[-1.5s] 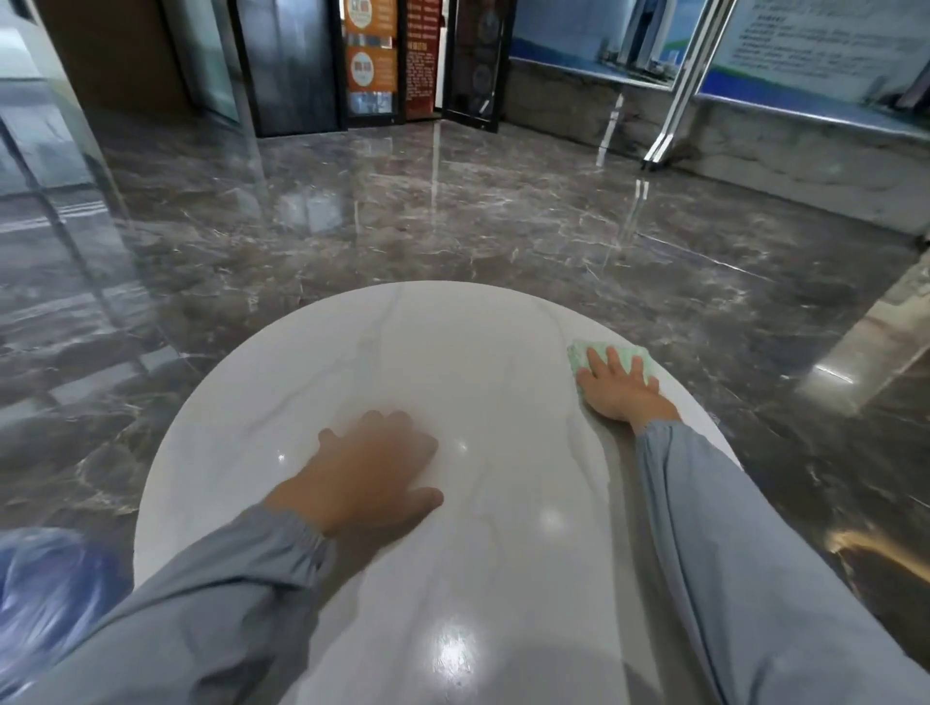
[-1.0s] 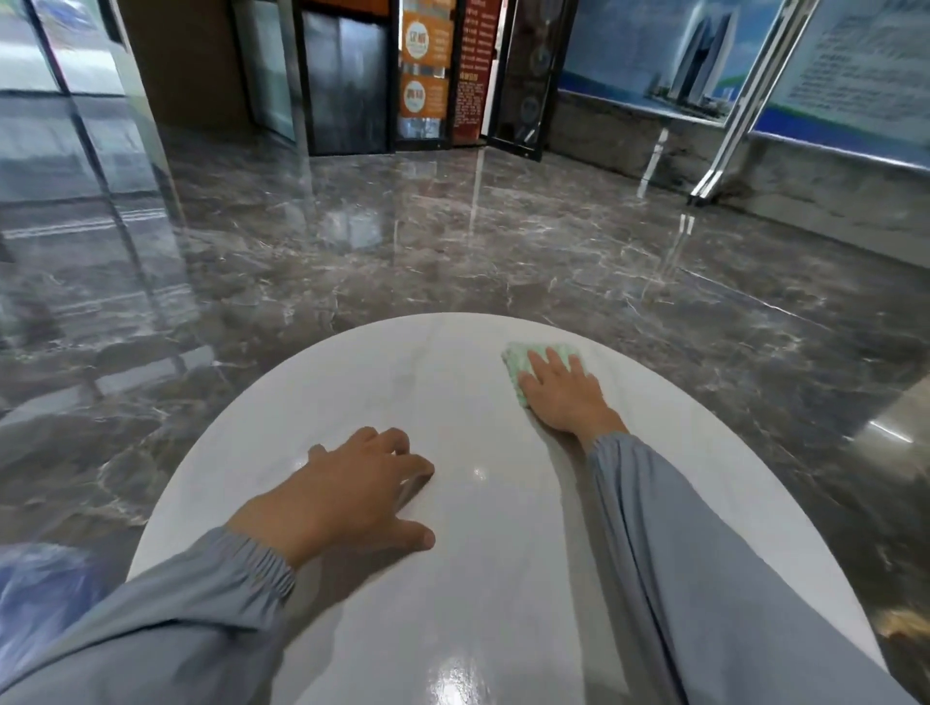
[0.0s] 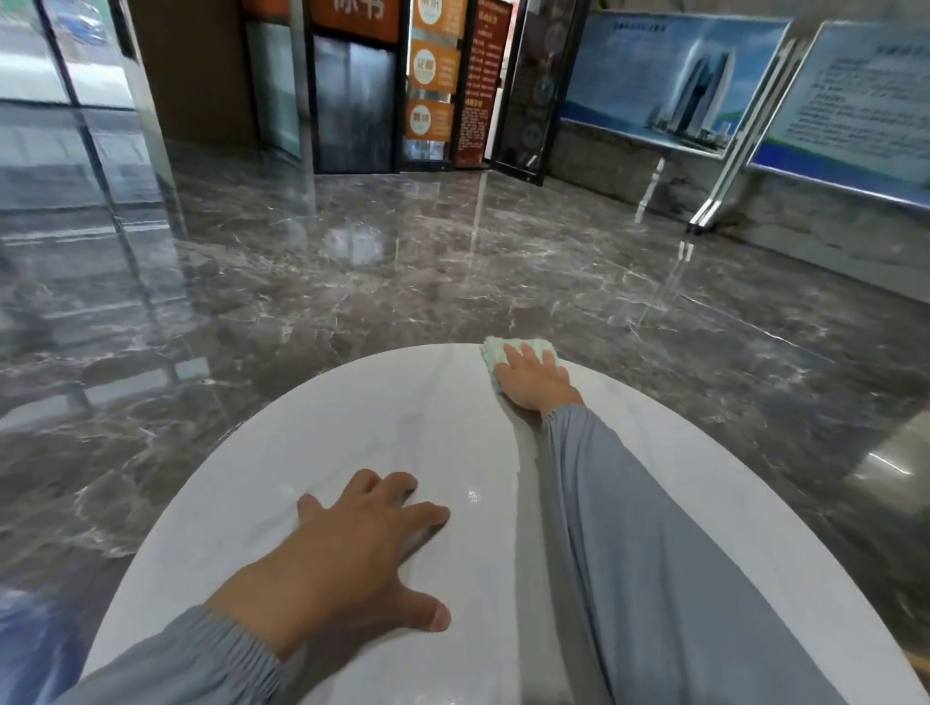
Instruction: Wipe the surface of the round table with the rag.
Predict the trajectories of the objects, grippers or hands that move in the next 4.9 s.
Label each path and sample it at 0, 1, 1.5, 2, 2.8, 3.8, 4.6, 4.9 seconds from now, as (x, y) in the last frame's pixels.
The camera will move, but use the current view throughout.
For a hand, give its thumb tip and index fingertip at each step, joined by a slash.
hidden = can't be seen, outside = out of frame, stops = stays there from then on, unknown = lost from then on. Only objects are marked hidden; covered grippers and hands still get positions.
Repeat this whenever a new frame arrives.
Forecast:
green rag: (517, 360) (610, 397) (292, 410) (217, 519) (184, 661) outside outside outside
left hand: (451, 619)/(447, 498) (405, 566)/(400, 529) (223, 638)/(229, 635) outside outside outside outside outside
right hand: (504, 363)/(510, 348) (589, 398)/(590, 389) (278, 440)/(267, 407) (214, 558)/(197, 508) outside/(159, 646) outside outside outside

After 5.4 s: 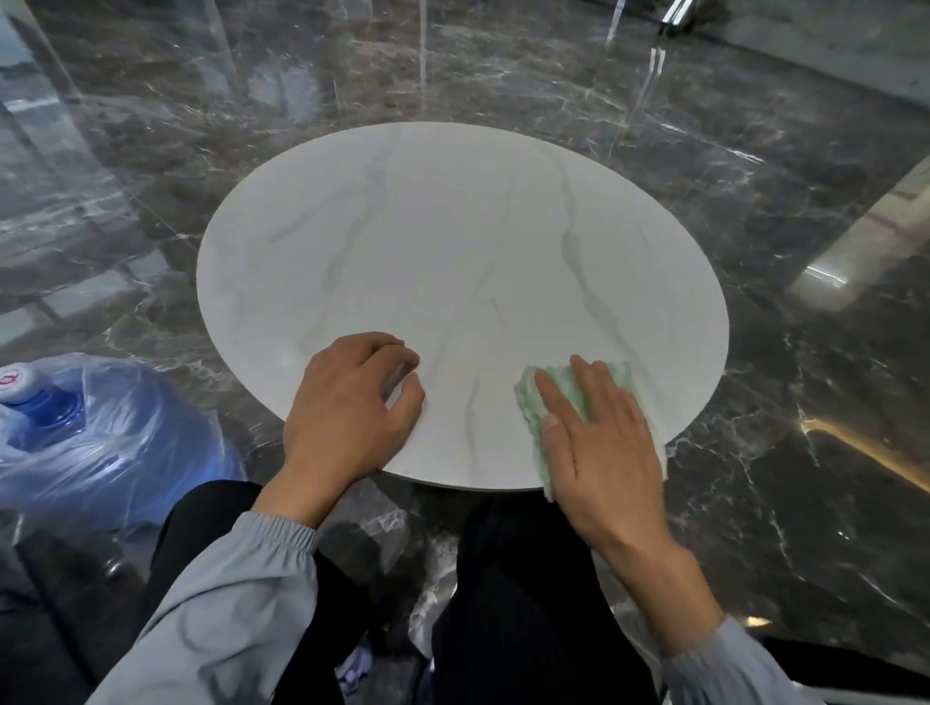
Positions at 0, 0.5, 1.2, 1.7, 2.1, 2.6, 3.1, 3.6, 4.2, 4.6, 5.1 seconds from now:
green rag: (581, 414) (510, 433) (516, 419) (543, 402) (622, 400) (606, 403) (506, 408) (516, 421) (539, 412) (662, 361) (665, 356)
left hand: (407, 373)/(410, 362) (387, 361)/(407, 359) (381, 370)/(399, 355) (397, 382)/(398, 371) (398, 382)/(398, 371) (450, 392)/(450, 387) (426, 379)/(434, 374) (417, 382)/(433, 374) (432, 387)/(439, 381) stops
right hand: (557, 417)/(546, 374) (490, 462)/(481, 406) (467, 426)/(462, 369) (501, 397)/(499, 347) (595, 393)/(593, 347) (581, 407)/(576, 359) (448, 429)/(436, 374) (471, 448)/(453, 390) (494, 431)/(487, 372) (621, 351)/(625, 313) (635, 349)/(640, 312)

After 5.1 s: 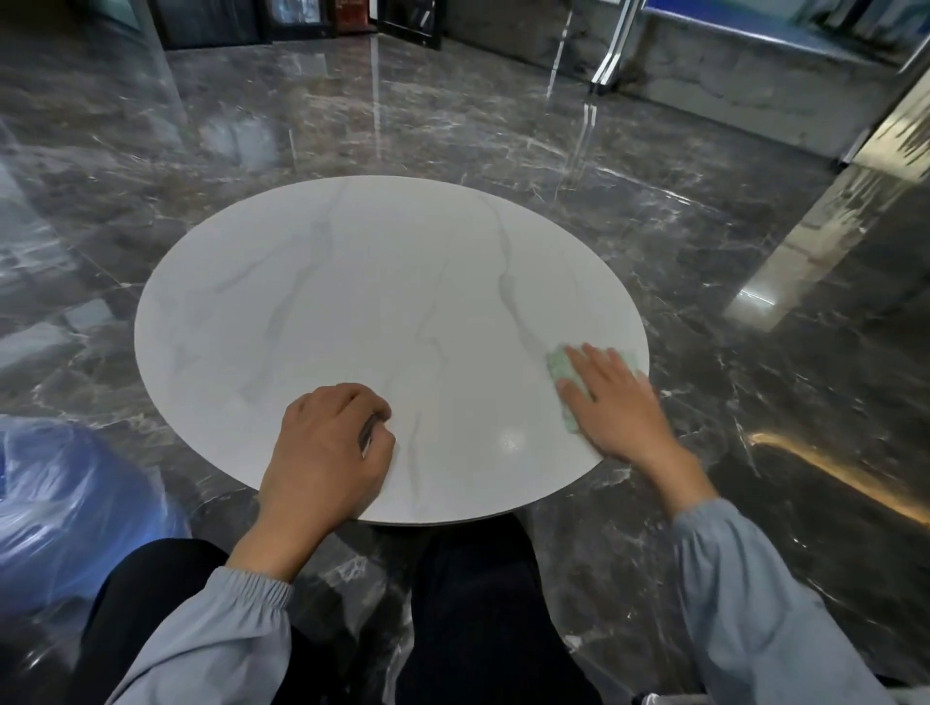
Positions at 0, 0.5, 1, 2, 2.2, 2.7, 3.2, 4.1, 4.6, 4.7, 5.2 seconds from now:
green rag: (593, 384) (504, 421) (458, 470) (541, 425) (437, 478) (453, 418) (576, 357) (391, 425) (350, 445) (383, 409) (359, 424)
left hand: (371, 428)/(383, 422) (366, 411)/(374, 408) (346, 417)/(361, 406) (344, 416)/(362, 411) (345, 416)/(363, 411) (336, 414)/(356, 398) (331, 417)/(352, 397) (278, 392)/(291, 385) (254, 389)/(280, 365) (251, 390)/(280, 366) (241, 384)/(276, 368)
right hand: (565, 379)/(569, 345) (478, 432)/(470, 383) (435, 490)/(414, 434) (507, 433)/(497, 390) (403, 514)/(382, 458) (420, 441)/(402, 396) (549, 357)/(546, 322) (365, 443)/(340, 400) (313, 486)/(280, 441) (362, 425)/(337, 387) (337, 438)/(309, 398)

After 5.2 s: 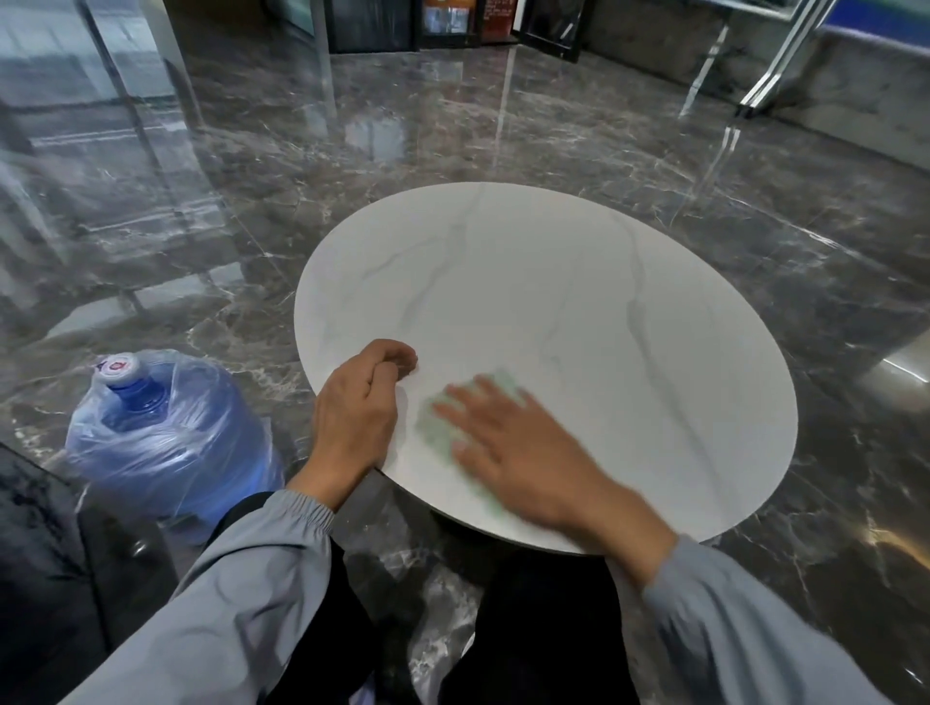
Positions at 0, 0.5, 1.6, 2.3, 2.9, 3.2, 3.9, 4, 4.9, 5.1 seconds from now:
green rag: (480, 429) (515, 389) (725, 388) (757, 380) (744, 371) (600, 337) (555, 336) (544, 338) (707, 324) (703, 321)
left hand: (382, 368)/(412, 358) (387, 366)/(413, 362) (540, 463)/(533, 440) (536, 454)/(533, 437) stops
right hand: (457, 437)/(436, 393) (498, 395)/(482, 355) (712, 375)/(711, 351) (733, 367)/(736, 347) (726, 361)/(727, 341) (576, 334)/(570, 310) (525, 338)/(516, 308) (527, 341)/(517, 311) (686, 313)/(686, 306) (675, 312)/(680, 296)

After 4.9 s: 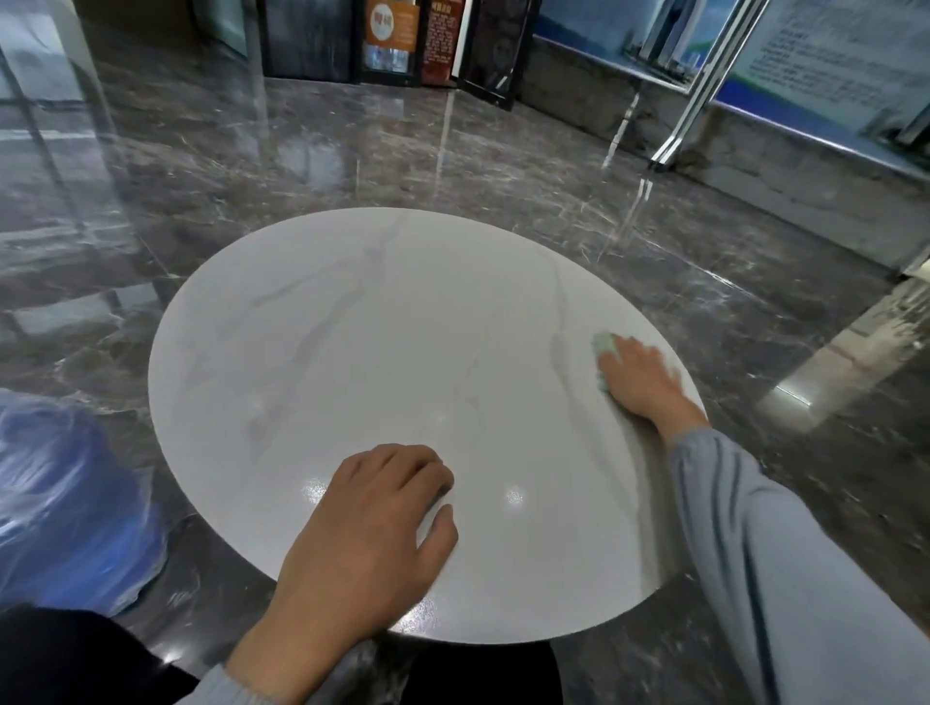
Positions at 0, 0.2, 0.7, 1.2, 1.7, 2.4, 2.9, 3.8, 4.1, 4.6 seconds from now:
green rag: (628, 360) (624, 357) (618, 370) (464, 366) (560, 364) (570, 369) (569, 363) (470, 352) (414, 356) (369, 384)
left hand: (440, 515)/(441, 499) (440, 517)/(441, 500) (440, 516)/(442, 499) (440, 514)/(440, 500) (439, 514)/(441, 501) (440, 513)/(441, 502) (442, 515)/(441, 503) (437, 498)/(437, 494) (379, 463)/(389, 459) (279, 390)/(289, 391)
right hand: (608, 349)/(608, 341) (597, 348)/(602, 331) (597, 361)/(601, 342) (442, 369)/(436, 338) (532, 358)/(533, 333) (548, 365)/(549, 340) (542, 359)/(545, 335) (438, 356)/(434, 324) (395, 357)/(389, 326) (315, 404)/(307, 362)

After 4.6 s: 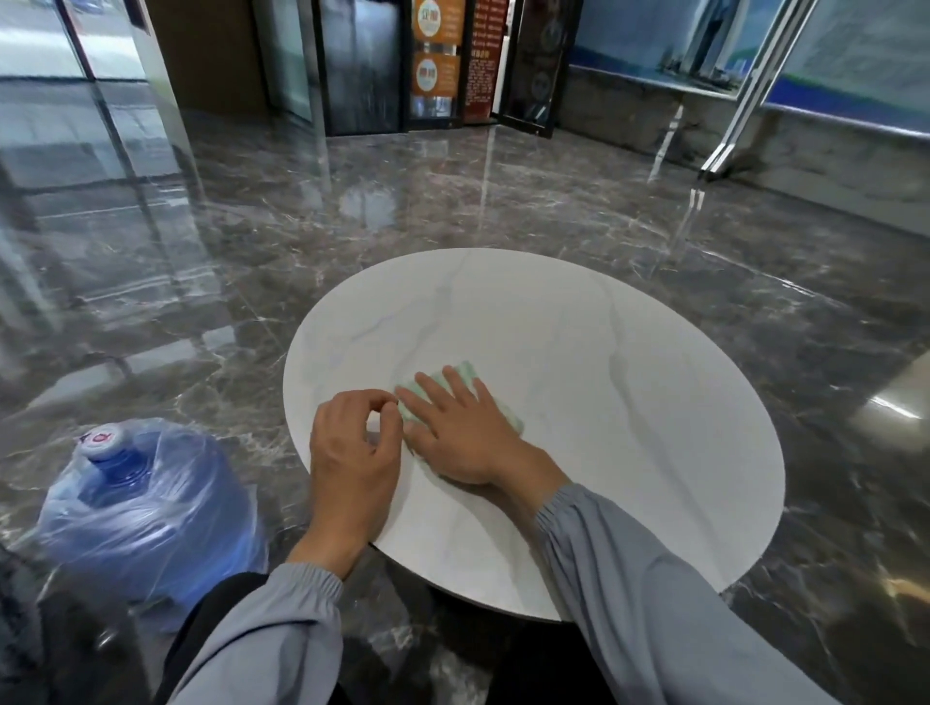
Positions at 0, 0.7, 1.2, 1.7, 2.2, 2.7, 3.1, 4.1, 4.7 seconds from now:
green rag: (452, 403) (445, 420) (431, 445) (393, 467) (381, 442) (345, 408) (327, 392) (346, 403) (391, 406)
left hand: (388, 407)/(394, 408) (376, 402)/(392, 404) (320, 379)/(334, 370) (287, 379)/(299, 357) (268, 385)/(281, 363) (260, 386)/(276, 370) (261, 395)/(271, 372) (261, 390)/(264, 376) (311, 380)/(303, 360)
right hand: (411, 420)/(401, 386) (407, 429)/(402, 389) (389, 476)/(373, 430) (355, 510)/(329, 459) (343, 481)/(321, 433) (310, 429)/(292, 390) (298, 410)/(280, 376) (306, 423)/(291, 386) (350, 419)/(344, 381)

